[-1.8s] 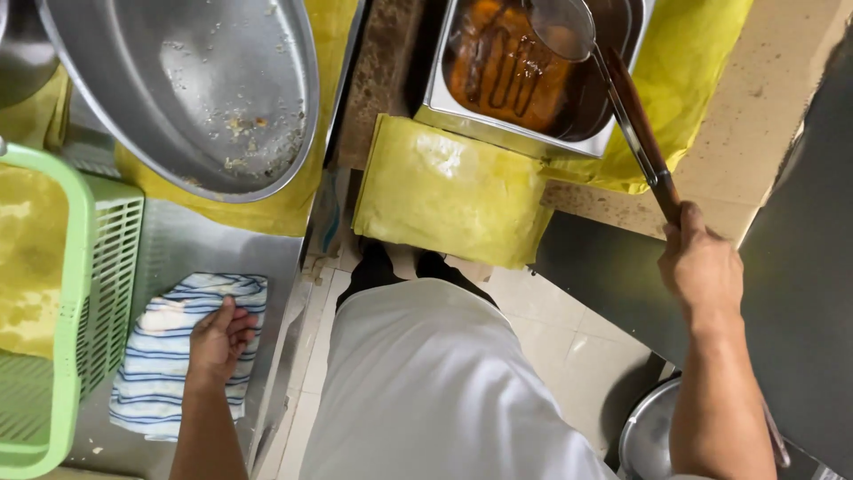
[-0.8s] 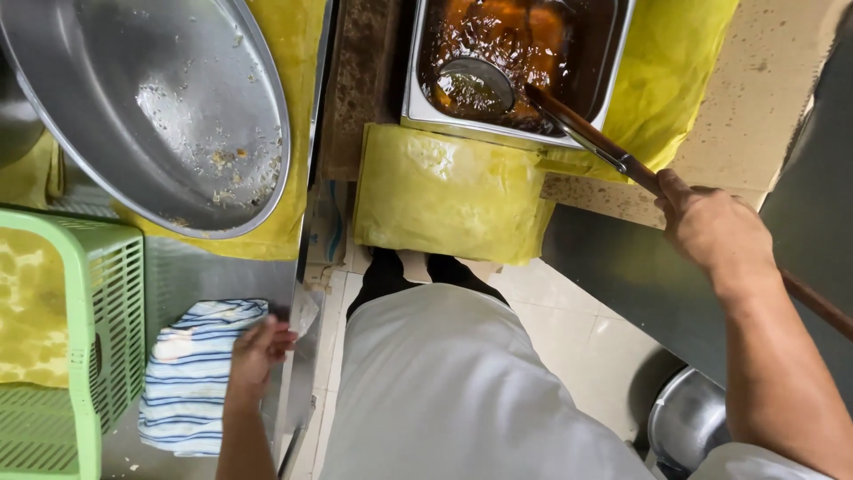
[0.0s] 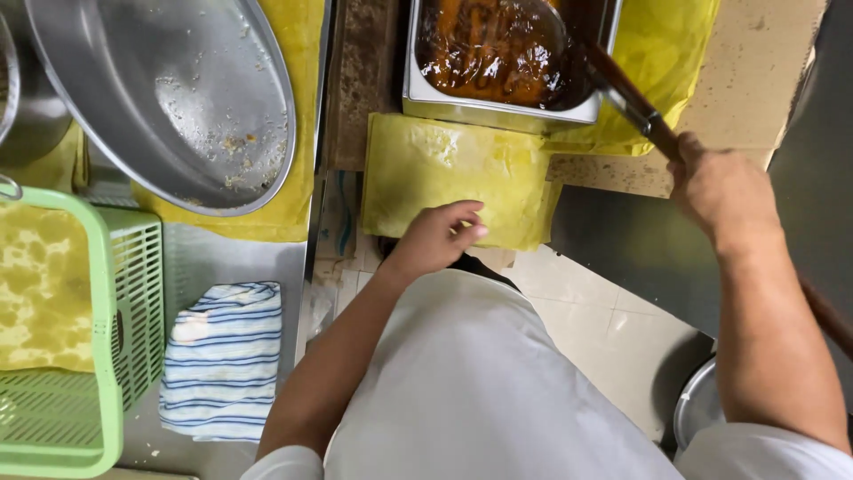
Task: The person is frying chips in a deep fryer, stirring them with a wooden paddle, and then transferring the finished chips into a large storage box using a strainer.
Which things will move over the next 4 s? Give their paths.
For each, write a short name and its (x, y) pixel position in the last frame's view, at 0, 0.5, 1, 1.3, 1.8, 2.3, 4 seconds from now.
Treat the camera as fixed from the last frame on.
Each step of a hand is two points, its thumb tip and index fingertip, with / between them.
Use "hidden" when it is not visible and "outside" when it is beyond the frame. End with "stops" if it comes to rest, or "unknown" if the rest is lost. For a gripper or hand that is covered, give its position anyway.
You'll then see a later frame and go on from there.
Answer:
long wooden paddle with mesh skimmer: (650, 123) (612, 182) (597, 202) (566, 211) (336, 207) (249, 186) (249, 186)
left hand: (482, 232)/(483, 208) (465, 247)/(460, 224) (320, 304)/(305, 287) (268, 318)/(262, 310) (257, 333)/(268, 330) (261, 331)/(269, 328) (301, 379)/(278, 372)
right hand: (677, 164)/(679, 145) (616, 232)/(623, 207) (594, 247)/(601, 236) (564, 254)/(572, 245) (361, 268)/(354, 233) (332, 271)/(337, 236) (723, 392)/(727, 378)

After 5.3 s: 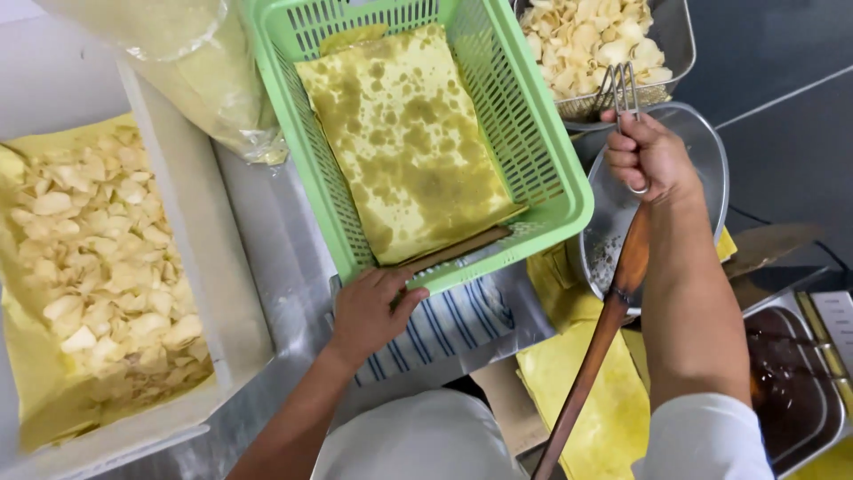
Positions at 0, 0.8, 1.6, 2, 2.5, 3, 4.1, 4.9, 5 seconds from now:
wire fryer basket: (602, 47) (518, 110) (493, 67) (489, 75) (424, 80) (434, 84) (477, 138) (660, 194) (831, 347)
green plastic basket lined with yellow paper: (416, 140) (430, 167) (352, 181) (352, 181) (352, 181) (352, 181) (344, 189) (427, 209) (453, 204)
batch of fried chips: (593, 47) (480, 108) (227, 231) (227, 231) (227, 231) (227, 231) (227, 231) (419, 218) (456, 208)
left hand: (425, 294)/(415, 276) (453, 261)/(446, 246) (473, 193)/(485, 203) (459, 165)/(477, 169) (471, 182)/(493, 180) (455, 200)/(467, 198) (439, 307)/(416, 321) (445, 302)/(426, 318) (444, 299)/(421, 316)
right hand: (624, 117)/(610, 118) (520, 237)/(515, 245) (477, 235)/(481, 227) (458, 205)/(458, 188) (454, 229)/(463, 213) (458, 203)/(462, 172) (498, 305)/(488, 266) (609, 353)/(608, 334) (813, 439)/(776, 424)

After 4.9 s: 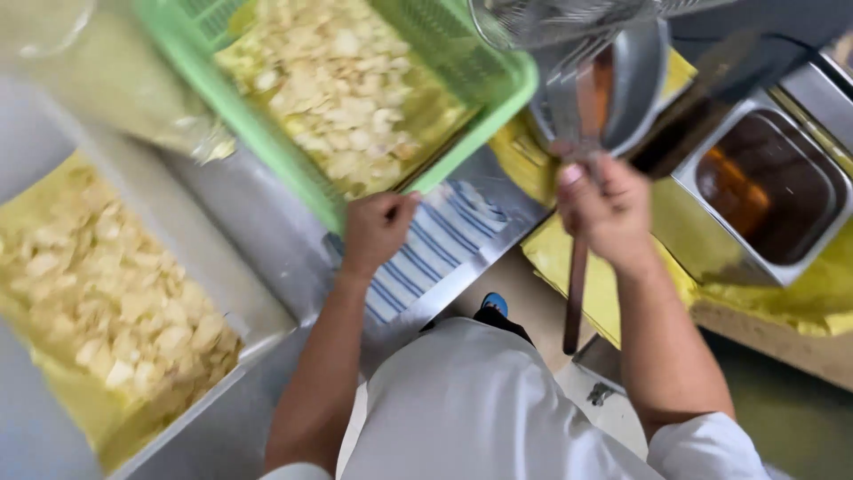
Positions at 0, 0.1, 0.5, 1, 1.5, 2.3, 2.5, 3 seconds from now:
long wooden paddle with mesh skimmer: (590, 133) (590, 133) (590, 133) (590, 133) (590, 133) (649, 170) (571, 107) (500, 105)
wire fryer basket: (580, 20) (778, 87) outside (819, 176) (791, 170) stops
green plastic basket lined with yellow paper: (340, 80) (366, 72) (422, 66) (433, 70) (392, 101) (273, 99) (277, 105) (324, 102)
batch of fried chips: (333, 87) (370, 76) (406, 74) (410, 68) (370, 103) (299, 123) stops
left hand: (415, 198)/(404, 220) (413, 195)/(400, 221) (409, 183)/(407, 202) (399, 171)/(401, 201) (409, 180)/(407, 200) (394, 188)/(384, 215) (394, 186)/(382, 213) (387, 179)/(378, 165)
right hand: (573, 172)/(566, 156) (765, 145)/(734, 156) outside (850, 219)/(846, 218) (563, 227)/(619, 186) (640, 261)/(636, 267) (627, 213)/(623, 180) (581, 139)/(549, 108)

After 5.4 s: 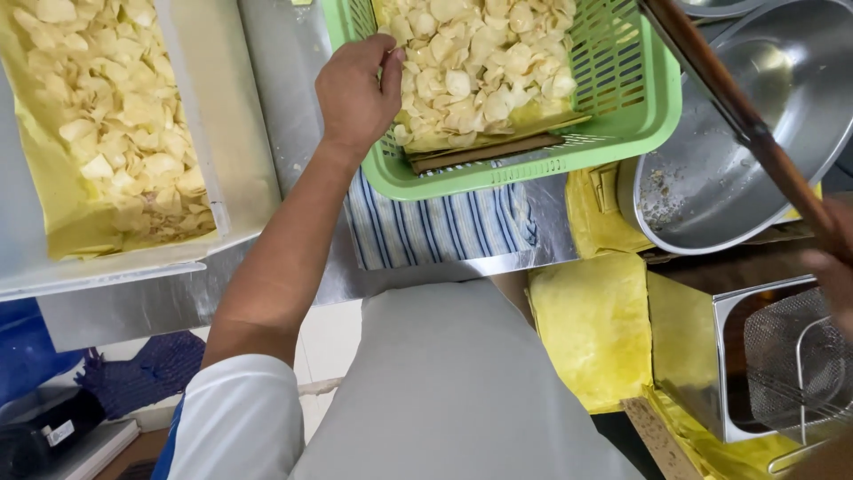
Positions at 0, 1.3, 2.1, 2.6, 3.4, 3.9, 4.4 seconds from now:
long wooden paddle with mesh skimmer: (754, 136) (649, 61) (619, 112) (631, 60) outside outside (798, 156)
green plastic basket lined with yellow paper: (496, 67) (488, 40) (493, 43) (489, 43) (490, 32) (483, 27) (480, 44)
right hand: (800, 242)/(788, 208) (679, 177)/(696, 130) (646, 227)/(658, 177) (640, 118)/(649, 82) (692, 13)/(723, 1) (702, 13)/outside (751, 200)/(805, 167)

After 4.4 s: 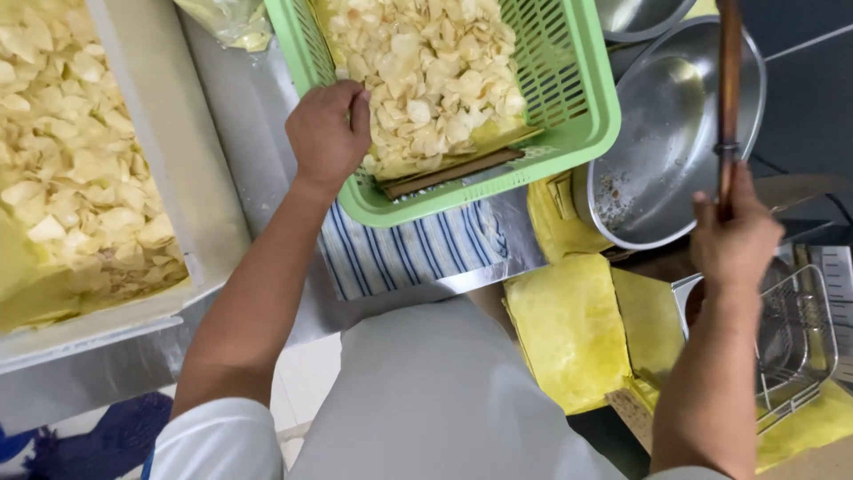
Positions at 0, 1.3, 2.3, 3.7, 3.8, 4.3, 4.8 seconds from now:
long wooden paddle with mesh skimmer: (726, 149) (661, 165) (661, 165) hidden hidden hidden hidden
green plastic basket lined with yellow paper: (437, 73) (447, 71) (440, 102) (464, 127) stops
single small chip: hidden hidden (488, 280) (506, 452) (498, 460) (465, 452) hidden
left hand: (361, 91)/(365, 102) (349, 81)/(353, 91) (367, 98)/(373, 98) (410, 304)/(394, 264) (406, 300)/(390, 259) (397, 339)/(395, 305) (213, 468)/(206, 442)
right hand: (695, 192)/(734, 159) (503, 80)/(487, 76) (496, 289)/(495, 287) (504, 461)/(503, 458) (496, 471)/(496, 468) (465, 454)/(464, 453) (400, 321)/(397, 322)

